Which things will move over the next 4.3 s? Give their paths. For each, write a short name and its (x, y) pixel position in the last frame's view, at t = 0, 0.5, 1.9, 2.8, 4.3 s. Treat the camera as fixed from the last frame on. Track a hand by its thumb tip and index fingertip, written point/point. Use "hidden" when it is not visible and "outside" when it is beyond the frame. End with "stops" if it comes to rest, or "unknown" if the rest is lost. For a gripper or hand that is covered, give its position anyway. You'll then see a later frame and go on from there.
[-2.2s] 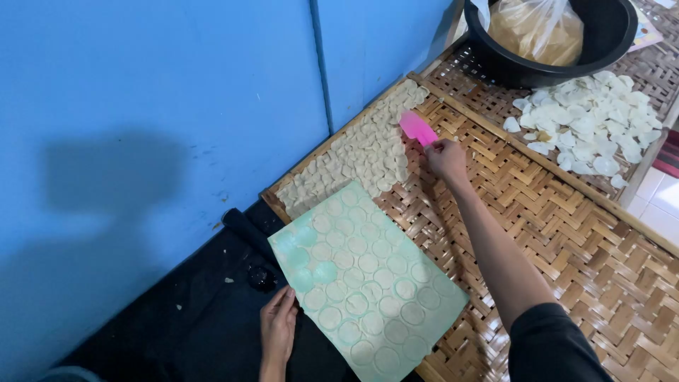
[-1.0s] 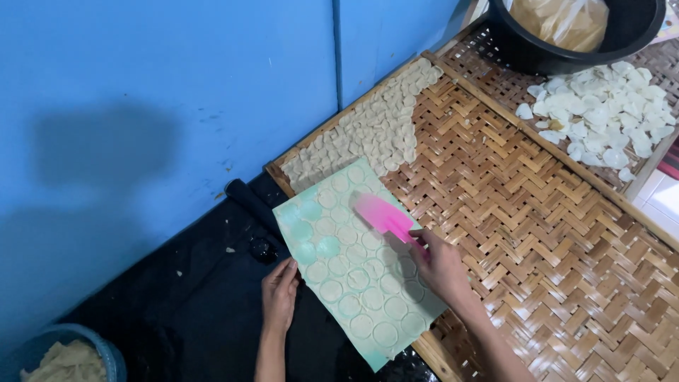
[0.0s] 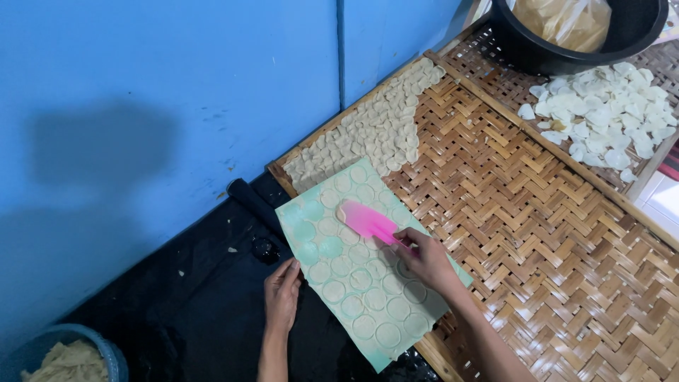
pink plastic spatula: (373, 224) (399, 186) (381, 192) (373, 232) (445, 114)
round dough disc: (344, 212) (374, 166) hidden hidden hidden
round dough disc: (329, 226) (329, 226) (329, 226) (329, 226) (428, 93)
right hand: (396, 246)/(398, 238) (419, 215)/(415, 211) (406, 215)/(405, 207) (392, 249)/(398, 243) (452, 134)/(459, 134)

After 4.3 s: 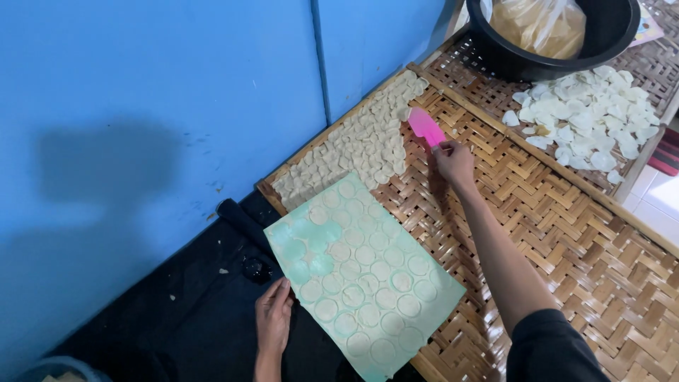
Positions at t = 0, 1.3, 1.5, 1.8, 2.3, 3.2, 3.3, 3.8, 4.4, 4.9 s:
pink plastic spatula: (428, 128) (360, 226) (358, 228) (354, 226) (352, 228) (331, 250) (321, 268) (384, 254) (380, 259) (371, 259)
crumpled lump of dough: hidden (318, 219) (318, 219) (318, 219) (317, 215) (297, 239) (299, 254) stops
right hand: (436, 148)/(442, 147) (380, 250)/(386, 243) (378, 252)/(383, 245) (376, 249)/(379, 239) (378, 252)/(377, 243) (363, 271)/(356, 258) (366, 286)/(346, 269) (407, 287)/(409, 268) (405, 290)/(402, 273) (395, 285)/(396, 271)

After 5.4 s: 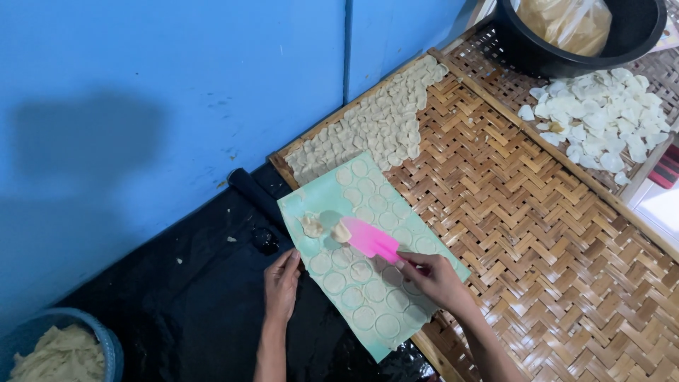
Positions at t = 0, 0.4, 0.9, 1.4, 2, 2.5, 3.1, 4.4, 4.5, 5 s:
pink plastic spatula: (372, 240) (369, 232) (434, 150) (438, 122) (406, 168) (379, 189) (378, 190) (454, 131) (447, 139) (405, 197)
round dough disc: (341, 231) (339, 223) (413, 130) (422, 108) hidden hidden hidden hidden hidden hidden
round dough disc: hidden hidden (355, 194) (355, 194) (355, 194) (355, 194) (347, 175) hidden hidden hidden
right hand: (399, 266)/(396, 253) (397, 256)/(395, 245) (447, 179)/(449, 172) (447, 143)/(450, 138) (425, 195)/(429, 184) (397, 216)/(396, 204) (397, 218)/(394, 208) (464, 155)/(468, 144) (458, 167)/(462, 157) (424, 225)/(424, 211)

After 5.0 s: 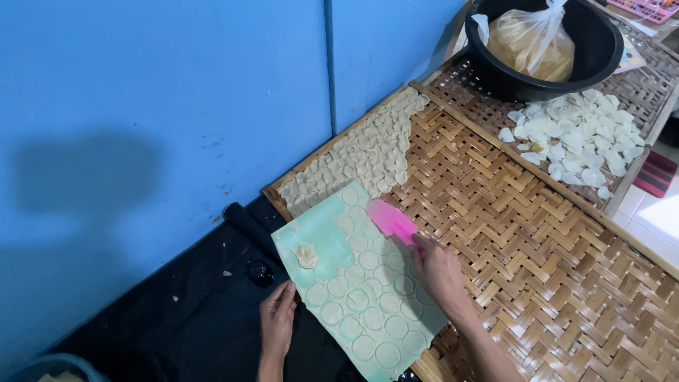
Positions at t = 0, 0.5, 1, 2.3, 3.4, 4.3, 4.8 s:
pink plastic spatula: (395, 223) (391, 225) (385, 225) (435, 147) (384, 214) (410, 180) (437, 129)
round dough disc: (358, 214) (358, 214) (354, 213) (418, 132) hidden hidden hidden
round dough disc: (349, 197) (349, 197) (349, 197) (349, 197) (349, 197) (393, 162) (421, 116)
right hand: (415, 249)/(415, 236) (413, 250)/(410, 237) (406, 249)/(405, 241) (445, 169)/(448, 156) (401, 238)/(400, 226) (422, 209)/(420, 201) (442, 148)/(447, 144)

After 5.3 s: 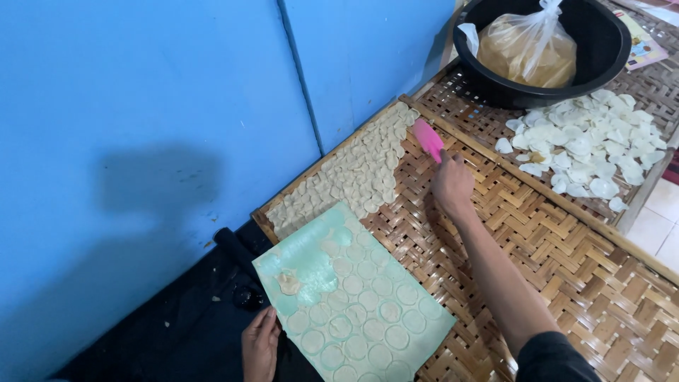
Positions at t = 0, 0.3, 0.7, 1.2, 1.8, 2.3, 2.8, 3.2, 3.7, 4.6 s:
pink plastic spatula: (430, 140) (403, 194) (373, 260) (371, 258) (390, 225) (430, 140) (435, 133) (405, 186) (398, 263) (397, 253)
round dough disc: hidden (352, 255) (352, 255) (352, 255) (369, 205) (414, 125) (418, 120) hidden hidden hidden
round dough disc: hidden hidden hidden hidden hidden hidden hidden (362, 253) (362, 253) (365, 238)
right hand: (443, 164)/(443, 152) (425, 224)/(423, 211) (397, 289)/(397, 273) (392, 288)/(391, 272) (409, 257)/(410, 245) (439, 164)/(445, 159) (444, 155)/(449, 148) (427, 212)/(425, 205) (421, 296)/(421, 278) (419, 289)/(419, 275)

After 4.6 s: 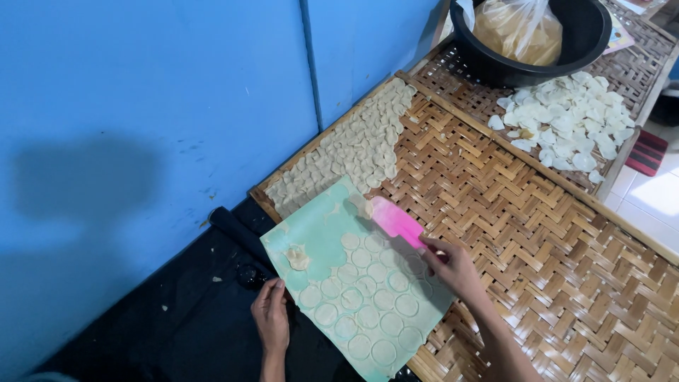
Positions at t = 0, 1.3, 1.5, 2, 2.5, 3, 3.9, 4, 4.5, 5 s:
pink plastic spatula: (399, 222) (439, 94) (443, 95) (389, 229) (387, 244) (383, 233) (433, 108) (434, 108) (411, 138) (400, 252)
round dough disc: (368, 208) (418, 90) (418, 90) (418, 90) (418, 90) (418, 90) hidden hidden hidden hidden
round dough disc: (350, 241) (350, 241) (350, 241) (350, 241) (350, 241) (355, 221) (419, 95) (419, 95) hidden hidden
right hand: (422, 253)/(420, 241) (455, 122)/(455, 102) (456, 122)/(459, 108) (418, 255)/(415, 243) (412, 266)/(412, 256) (408, 261)/(407, 248) (439, 125)/(444, 121) (441, 126)/(444, 121) (433, 162)/(428, 151) (428, 280)/(425, 265)

